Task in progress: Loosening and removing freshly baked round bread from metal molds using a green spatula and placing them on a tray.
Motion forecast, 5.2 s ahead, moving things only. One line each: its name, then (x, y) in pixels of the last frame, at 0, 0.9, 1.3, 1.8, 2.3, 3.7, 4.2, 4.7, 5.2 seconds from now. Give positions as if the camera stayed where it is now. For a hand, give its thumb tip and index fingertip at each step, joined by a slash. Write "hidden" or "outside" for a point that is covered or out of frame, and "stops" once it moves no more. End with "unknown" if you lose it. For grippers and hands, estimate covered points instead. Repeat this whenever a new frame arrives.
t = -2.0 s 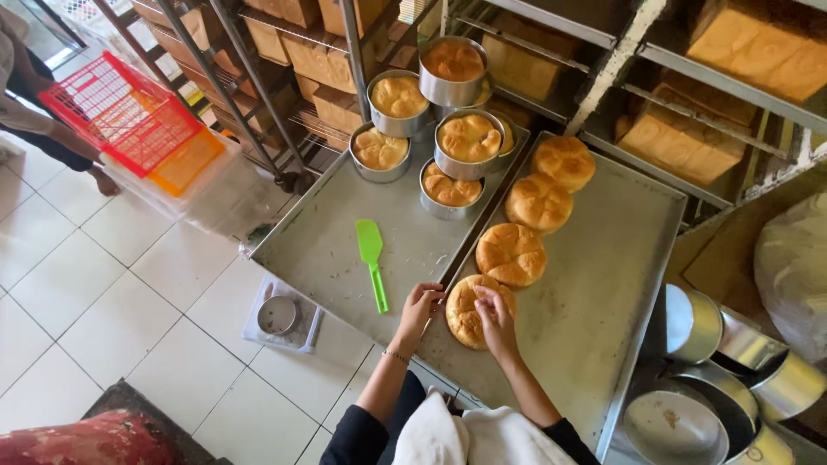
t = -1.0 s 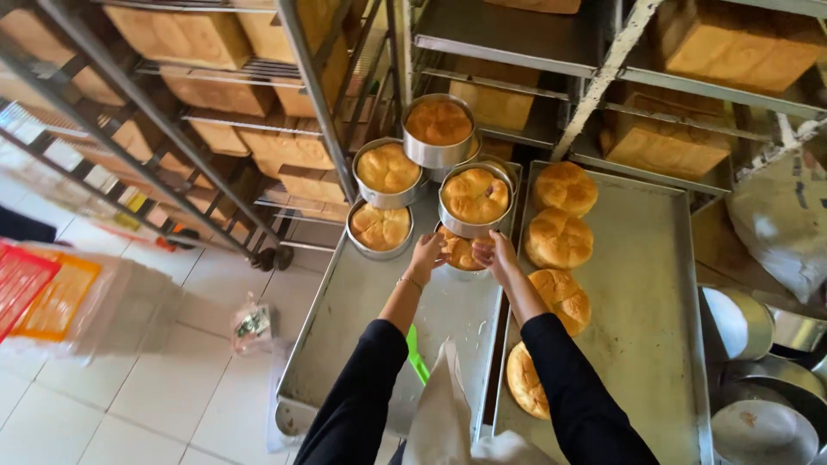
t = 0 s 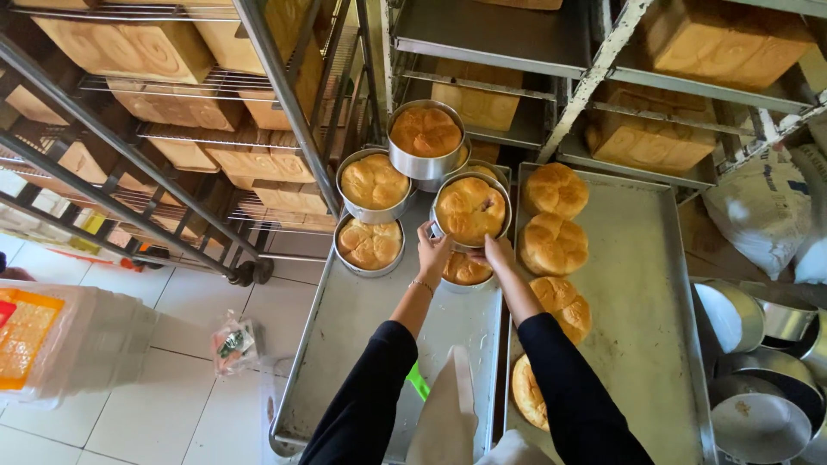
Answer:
green spatula: (419, 381) (419, 381) (440, 407) (448, 389) (498, 381) outside outside (492, 378) outside
round metal mold: (470, 213) (447, 302) (442, 345) (396, 380) (399, 366) (396, 372) (400, 381) (404, 386) (371, 389)
round bread with dark filling spot: (470, 209) (448, 305) (442, 351) (397, 387) (398, 372) (406, 383) (410, 393) (407, 398) (380, 401)
left hand: (452, 233)/(432, 222) (429, 338)/(397, 302) (428, 391)/(386, 349) (395, 426)/(367, 376) (401, 416)/(365, 363) (398, 417)/(333, 368) (398, 425)/(333, 370) (406, 435)/(343, 385) (390, 429)/(307, 394)
right hand: (487, 230)/(479, 237) (499, 307)/(478, 323) (446, 420)/(451, 385) (466, 412)/(459, 408) (525, 421)/(522, 391) outside/(537, 454) outside/(531, 447) (478, 428)/(496, 425) outside

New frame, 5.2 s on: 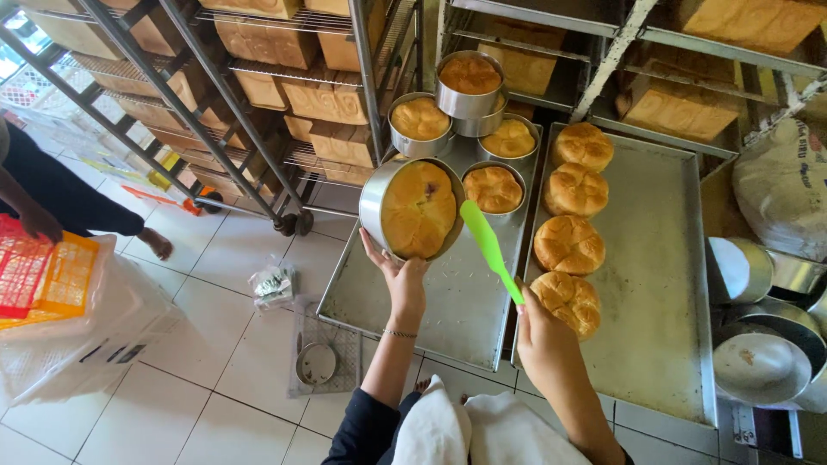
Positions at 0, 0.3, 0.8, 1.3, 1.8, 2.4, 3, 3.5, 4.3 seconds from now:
green spatula: (491, 252) (492, 256) (503, 259) (517, 248) (503, 284) (490, 293) (489, 296) (506, 242) (436, 248)
round metal mold: (412, 211) (422, 213) (429, 225) (447, 243) (466, 274) (470, 247) (454, 239) (453, 242) (446, 264)
round bread with dark filling spot: (420, 211) (431, 214) (437, 228) (450, 241) (466, 281) (475, 245) (457, 240) (457, 242) (449, 266)
left hand: (421, 260)/(360, 230) (423, 266)/(367, 225) (423, 273)/(377, 227) (425, 279)/(395, 230) (432, 283)/(435, 235) (440, 280)/(426, 226) (432, 275)/(408, 226) (432, 273)/(407, 227) (420, 276)/(409, 241)
right hand: (518, 308)/(519, 285) (513, 305)/(520, 268) (520, 280)/(514, 262) (533, 274)/(525, 250) (523, 288)/(492, 257) (490, 292)/(481, 274) (494, 294)/(489, 291) (515, 251)/(514, 255) (478, 228)/(459, 216)

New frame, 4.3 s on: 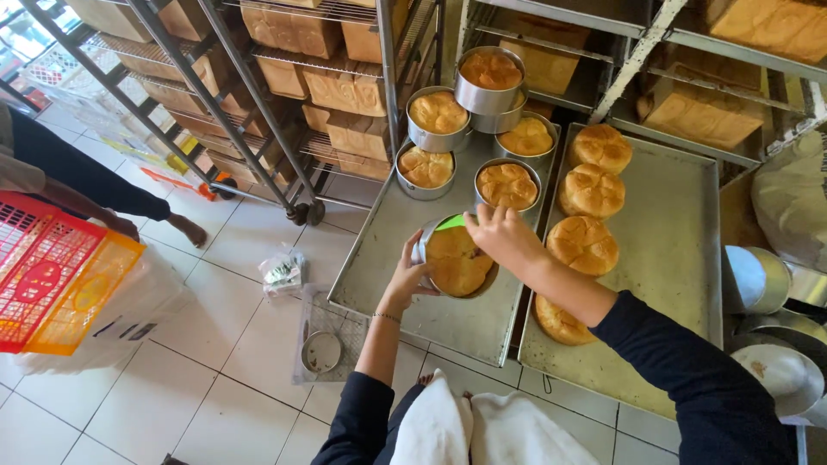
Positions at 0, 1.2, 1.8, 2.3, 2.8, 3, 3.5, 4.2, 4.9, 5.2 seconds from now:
green spatula: (455, 222) (495, 253) (478, 291) stops
round metal mold: (456, 257) (428, 225) (439, 220) (454, 213) (481, 203) (485, 200) (486, 200) (489, 198) (477, 186) (435, 179)
round bread with dark filling spot: (459, 260) (430, 225) (449, 225) hidden hidden hidden (506, 248) (509, 238) (497, 226) (491, 224)
left hand: (430, 268)/(420, 232) (407, 260)/(381, 224) (423, 263)/(394, 222) (447, 257)/(411, 212) (460, 258)/(470, 209) (464, 257)/(478, 217) (468, 251)/(471, 197) (480, 252)/(486, 189) (472, 222)/(457, 170) (420, 194)/(393, 165)
right hand: (491, 221)/(472, 209) (510, 283)/(514, 266) (477, 257)/(493, 233) (506, 210)/(491, 197) (525, 215)/(493, 196) (532, 217)/(495, 196) (552, 215)/(510, 185) (553, 218)/(507, 191) (548, 219)/(510, 186) (544, 216)/(506, 188)

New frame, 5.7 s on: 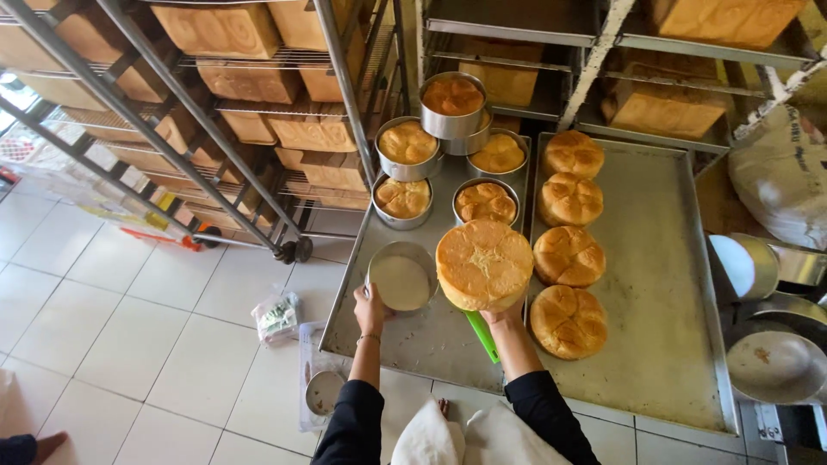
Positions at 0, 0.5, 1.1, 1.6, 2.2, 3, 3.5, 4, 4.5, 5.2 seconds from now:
round bread with dark filling spot: (485, 265) (470, 262) (434, 254) (463, 262) (547, 279) (632, 282) (647, 238) (654, 193) (631, 178) (623, 173)
left hand: (373, 282)/(369, 284) (442, 251)/(440, 222) (445, 255)/(456, 243) (448, 250)/(474, 247) (519, 262)/(534, 257) (579, 261)/(599, 261) (598, 231)/(621, 228) (609, 186)/(622, 186) (593, 173)/(604, 172) (586, 166)/(592, 169)
right hand: (578, 255)/(542, 233) (477, 228)/(458, 214) (445, 193)/(444, 189) (489, 248)/(476, 235) (595, 270)/(562, 262) (685, 268)/(652, 264) (689, 242)/(667, 230) (694, 190)/(675, 181) (664, 176)/(651, 170) (654, 167)/(641, 162)

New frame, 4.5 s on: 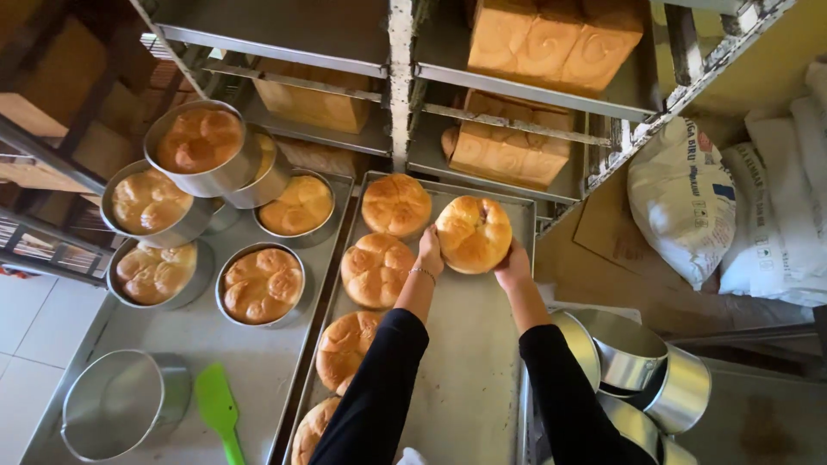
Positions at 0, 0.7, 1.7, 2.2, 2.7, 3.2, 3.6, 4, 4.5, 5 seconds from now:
round metal mold: (125, 404) (125, 404) (125, 404) (125, 404) (125, 404) (119, 388) (107, 405) (158, 394) (413, 402) (539, 413)
left hand: (434, 223)/(449, 221) (426, 214)/(441, 213) (412, 234)/(425, 227) (311, 315)/(339, 307) (104, 420)/(109, 408) (83, 431)/(75, 418) (76, 454)/(48, 440) outside/(63, 447) outside/(329, 456) outside/(475, 440)
right hand: (508, 235)/(496, 225) (500, 221)/(490, 212) (503, 255)/(505, 247) (387, 310)/(394, 294) (220, 426)/(226, 407) (140, 423)/(192, 396) (104, 448)/(156, 404) (179, 457)/(218, 408) outside/(478, 460) outside

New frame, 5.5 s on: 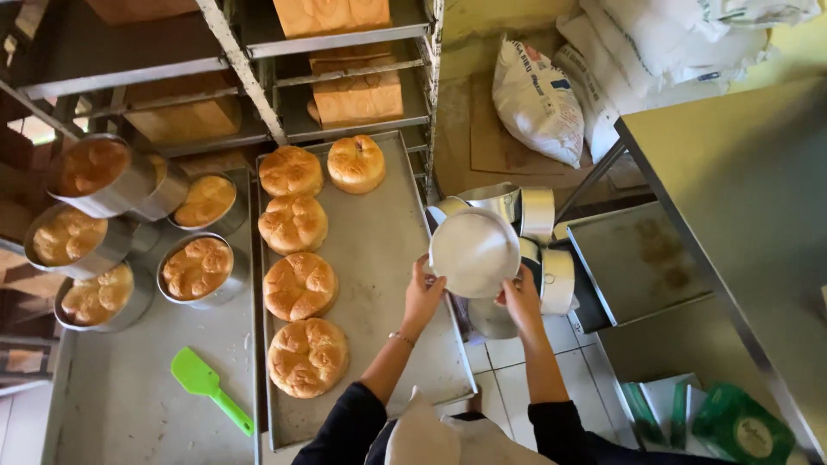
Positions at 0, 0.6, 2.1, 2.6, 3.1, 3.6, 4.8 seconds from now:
round metal mold: (474, 253) (507, 226) (517, 230) stops
left hand: (443, 279)/(427, 256) (495, 251)/(475, 241) (374, 321)/(370, 312) (218, 442)/(226, 425) outside (159, 460)/(175, 442) (156, 320)/(168, 320)
right hand: (504, 278)/(512, 265) (545, 234)/(548, 229) (449, 259)/(449, 239) (273, 392)/(263, 387) (220, 441)/(208, 442) (200, 427)/(188, 429) (203, 298)/(209, 298)

